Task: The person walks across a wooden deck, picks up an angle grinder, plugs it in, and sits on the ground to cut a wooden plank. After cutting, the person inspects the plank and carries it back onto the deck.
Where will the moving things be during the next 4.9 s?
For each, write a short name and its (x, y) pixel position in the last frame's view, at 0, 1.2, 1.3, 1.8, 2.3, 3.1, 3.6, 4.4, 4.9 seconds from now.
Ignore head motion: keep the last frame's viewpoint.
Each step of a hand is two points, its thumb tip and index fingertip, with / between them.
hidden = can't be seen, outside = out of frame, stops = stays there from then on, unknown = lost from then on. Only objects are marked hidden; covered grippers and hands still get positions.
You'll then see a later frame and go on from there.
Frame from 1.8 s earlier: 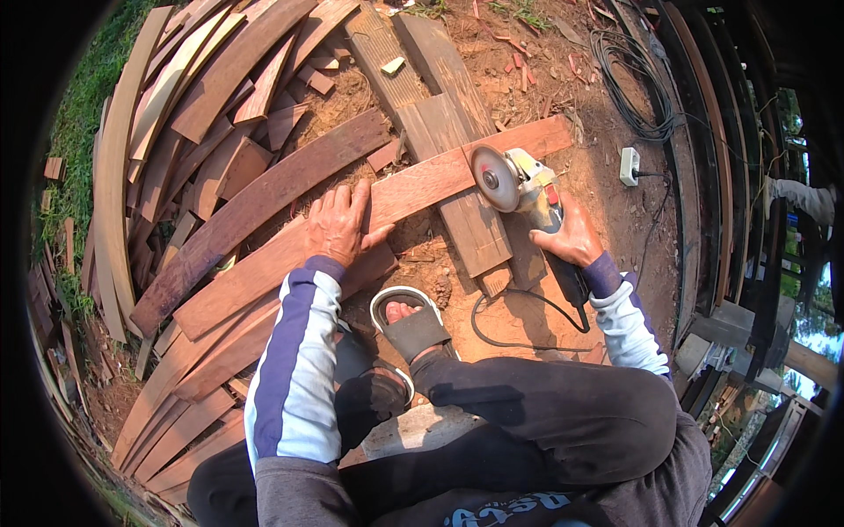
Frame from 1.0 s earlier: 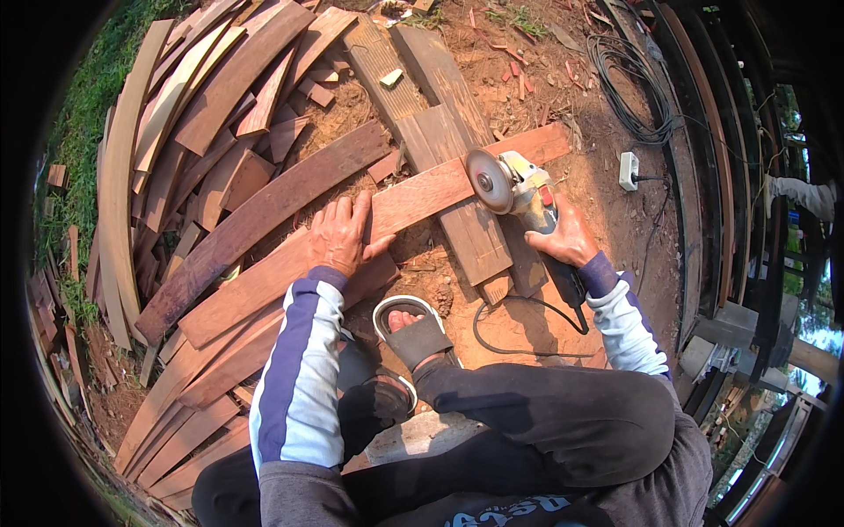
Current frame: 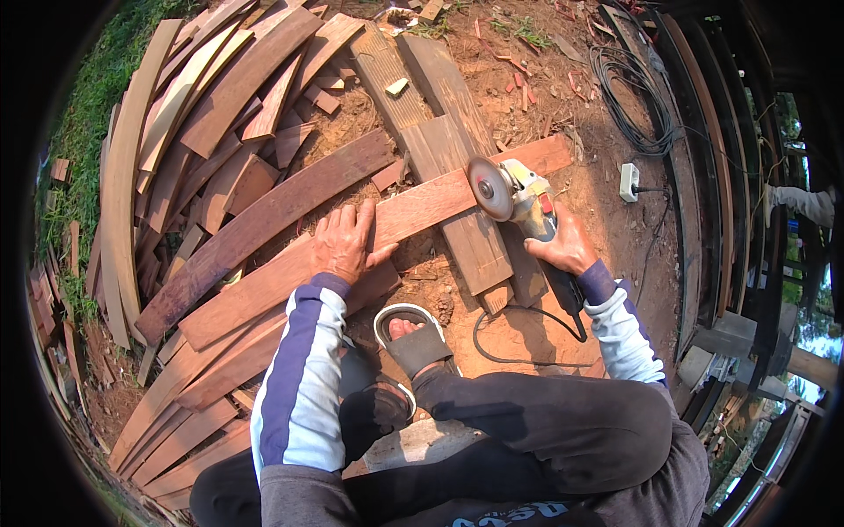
angle grinder: (530, 208) (528, 209) (528, 209) (526, 206) (525, 203) (573, 194) (614, 221) (607, 225) (601, 244)
short wooden offcut: (530, 157) (530, 157) (530, 157) (530, 157) (530, 157) (530, 157) (523, 164) (256, 69) (219, 88)
right hand: (530, 242)/(544, 213) (528, 242)/(545, 216) (526, 241)/(544, 216) (527, 238)/(544, 212) (525, 235)/(539, 203) (563, 204)/(574, 189) (607, 223)/(607, 221) (601, 226)/(598, 230) (599, 244)/(587, 247)

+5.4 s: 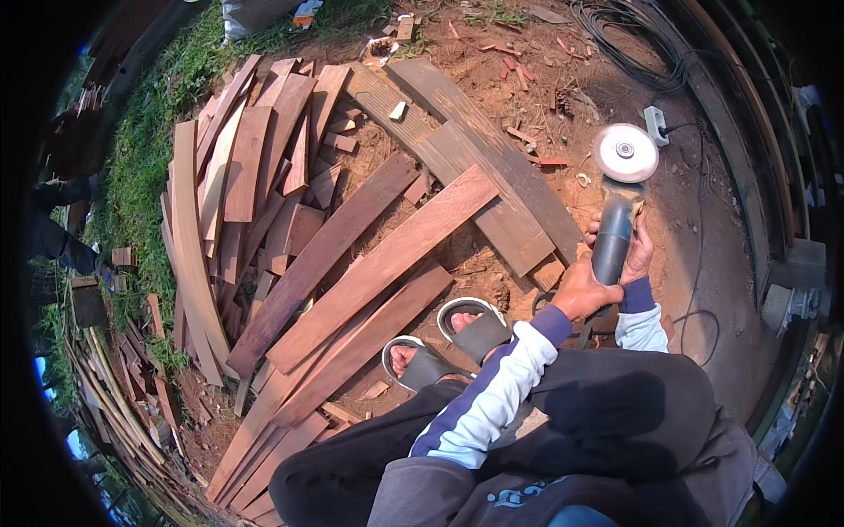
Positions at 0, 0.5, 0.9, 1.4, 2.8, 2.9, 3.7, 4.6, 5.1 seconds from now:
angle grinder: (617, 204) (609, 211) (603, 211) (601, 224) (619, 226) (618, 226) (614, 222) (609, 216) (606, 216)
left hand: (616, 292)/(602, 260) (607, 294)/(589, 258) (591, 294)/(568, 267) (597, 304)/(568, 262) (542, 272)/(526, 276) (542, 272)/(526, 277) (537, 272)/(519, 278) (541, 274)/(523, 281) (503, 256)/(483, 255)
right hand: (644, 211)/(605, 207) (628, 217)/(593, 218) (581, 233)/(582, 238) (586, 234)/(581, 237) (609, 227)/(602, 229) (609, 227)/(602, 229) (603, 223)/(600, 226) (599, 215)/(593, 219) (601, 209)/(596, 212)

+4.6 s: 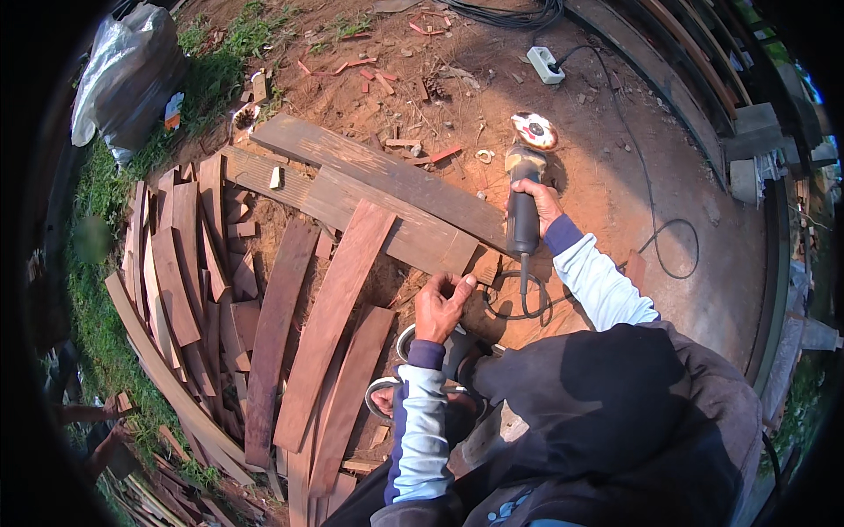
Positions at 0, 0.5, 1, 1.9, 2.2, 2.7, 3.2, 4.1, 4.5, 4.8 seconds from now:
angle grinder: (525, 180) (522, 181) (527, 179) (534, 218) (534, 218) (534, 218) (534, 218) hidden hidden hidden
reddish-orange wooden plank: (330, 323) (330, 323) (326, 326) (228, 268) (398, 204) (436, 233) (455, 225) (339, 184) (328, 213) (329, 194)
darker brown wooden plank: (348, 399) (348, 399) (348, 399) (348, 399) (348, 399) (340, 441) (335, 425) hidden hidden hidden
left hand: (471, 277)/(459, 287) (423, 278)/(407, 283) (342, 344)/(307, 323) (233, 322)/(219, 285) (362, 354)/(331, 349) (357, 357)/(338, 347) (365, 360)/(334, 346) unknown
right hand: (513, 185)/(511, 190) (515, 176)/(511, 181) (521, 180)/(521, 184) (433, 311)/(384, 286) (531, 297)/(511, 266) (552, 312)/(538, 279) (579, 321)/(574, 284) (578, 244)/(600, 169) (567, 231)/(543, 186) (556, 237)/(532, 187)

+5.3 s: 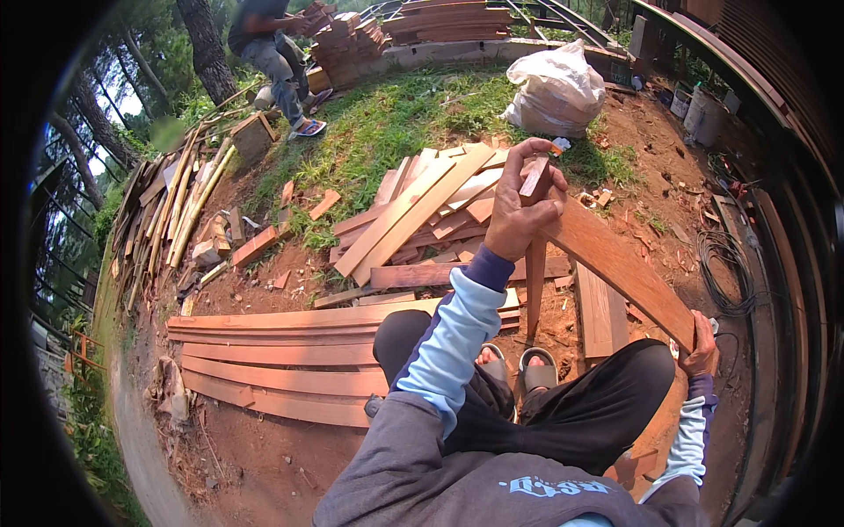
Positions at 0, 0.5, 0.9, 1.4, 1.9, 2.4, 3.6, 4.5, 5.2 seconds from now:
reddish-orange wooden plank: (629, 270) (632, 263) (627, 276) (613, 279) (608, 272) (600, 271) (624, 186) (498, 257) (482, 261)
darker brown wooden plank: (535, 257) (513, 273) (531, 259) (568, 259) (584, 253) (571, 251) (594, 244) (520, 264) (510, 282)
left hand: (563, 205)/(551, 145) (580, 212)/(557, 155) (564, 207)/(549, 155) (549, 209)/(550, 166) (555, 215)/(542, 173) (537, 195)/(531, 174) (546, 266)/(539, 246) (406, 229)/(445, 208) (380, 250)/(441, 220)
right hand: (678, 338)/(697, 311) (671, 351)/(681, 324) (670, 350)/(682, 323) (664, 345)/(685, 322) (656, 350)/(669, 326) (647, 349)/(664, 325) (656, 302)/(663, 278) (569, 322)/(579, 274) (573, 326)/(569, 274)

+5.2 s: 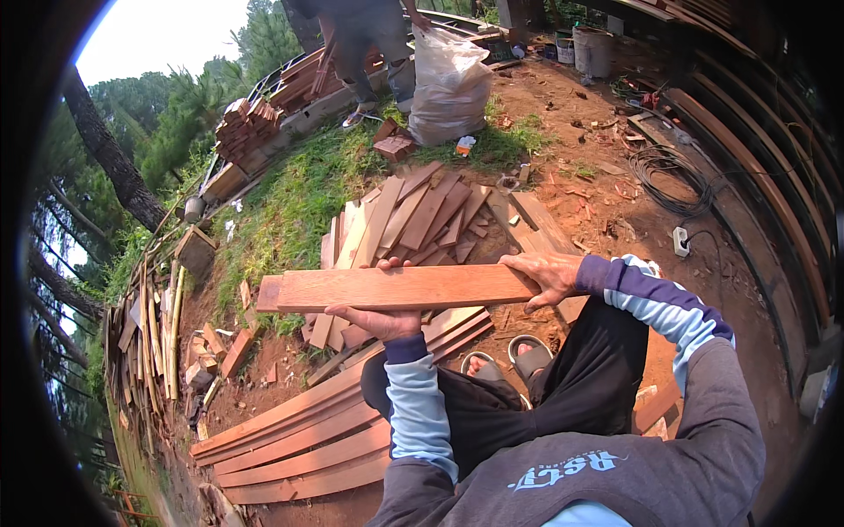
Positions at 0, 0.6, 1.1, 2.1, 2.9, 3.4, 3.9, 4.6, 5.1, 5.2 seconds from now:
reddish-orange wooden plank: (415, 286) (427, 284) (407, 276) (440, 208) (580, 85) (610, 43) outside outside (483, 20) (491, 26)
darker brown wooden plank: (389, 303) (401, 301) (380, 292) (407, 205) (552, 75) (579, 39) outside outside (455, 21) (464, 26)
left hand: (325, 314)/(364, 266) (398, 278)/(400, 265) (397, 266)/(385, 248) (445, 185)/(428, 181) (461, 2)/(512, 53) outside outside outside outside outside/(438, 2)
right hand: (530, 304)/(504, 260) (539, 300)/(516, 261) (534, 294)/(511, 252) (534, 266)/(523, 222) (775, 312)/(730, 261) (775, 380)/(762, 292) (798, 219)/(748, 142) (782, 265)/(762, 160) (694, 238)/(716, 180) (677, 263)/(706, 191)

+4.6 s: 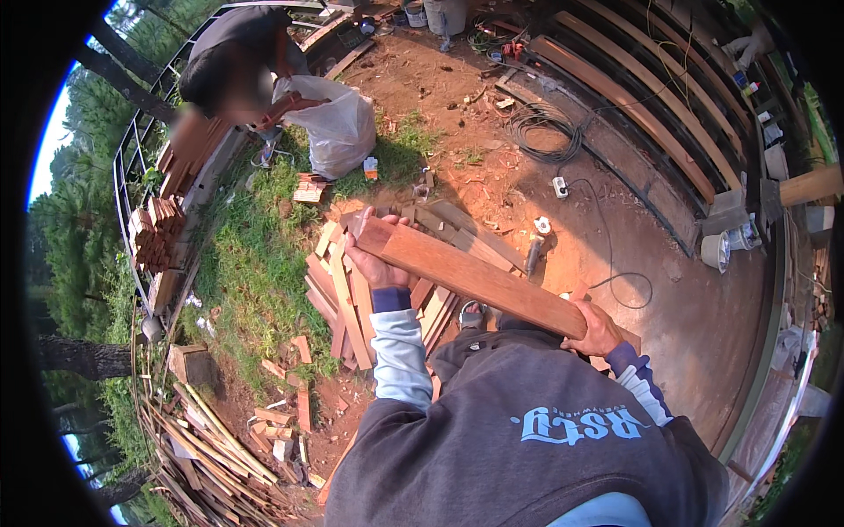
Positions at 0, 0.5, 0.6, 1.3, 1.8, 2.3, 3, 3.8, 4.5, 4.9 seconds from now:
reddish-orange wooden plank: (494, 286) (474, 280) (475, 277) (496, 290) (496, 318) (537, 247) (665, 169) (691, 70) (696, 27) (705, 24)
darker brown wooden plank: (475, 287) (461, 282) (463, 279) (487, 289) (485, 322) (531, 251) (662, 168) (688, 67) (694, 26) (704, 23)
left hand: (345, 235)/(373, 209) (367, 218)/(397, 204) (370, 216)/(404, 204) (342, 246)/(359, 244) (380, 254)/(399, 256) (509, 207)/(511, 207) (663, 138)/(660, 143) (698, 68)/(697, 75) (706, 29)/(703, 34) (698, 18)/(690, 21)
right hand: (563, 348)/(574, 301) (540, 356)/(555, 312) (538, 357)/(551, 315) (514, 317)/(531, 300) (526, 347)/(544, 334) (583, 307)/(588, 287) (685, 238)/(680, 230) (716, 116)/(717, 118) (725, 65)/(720, 64) (733, 48)/(729, 48)

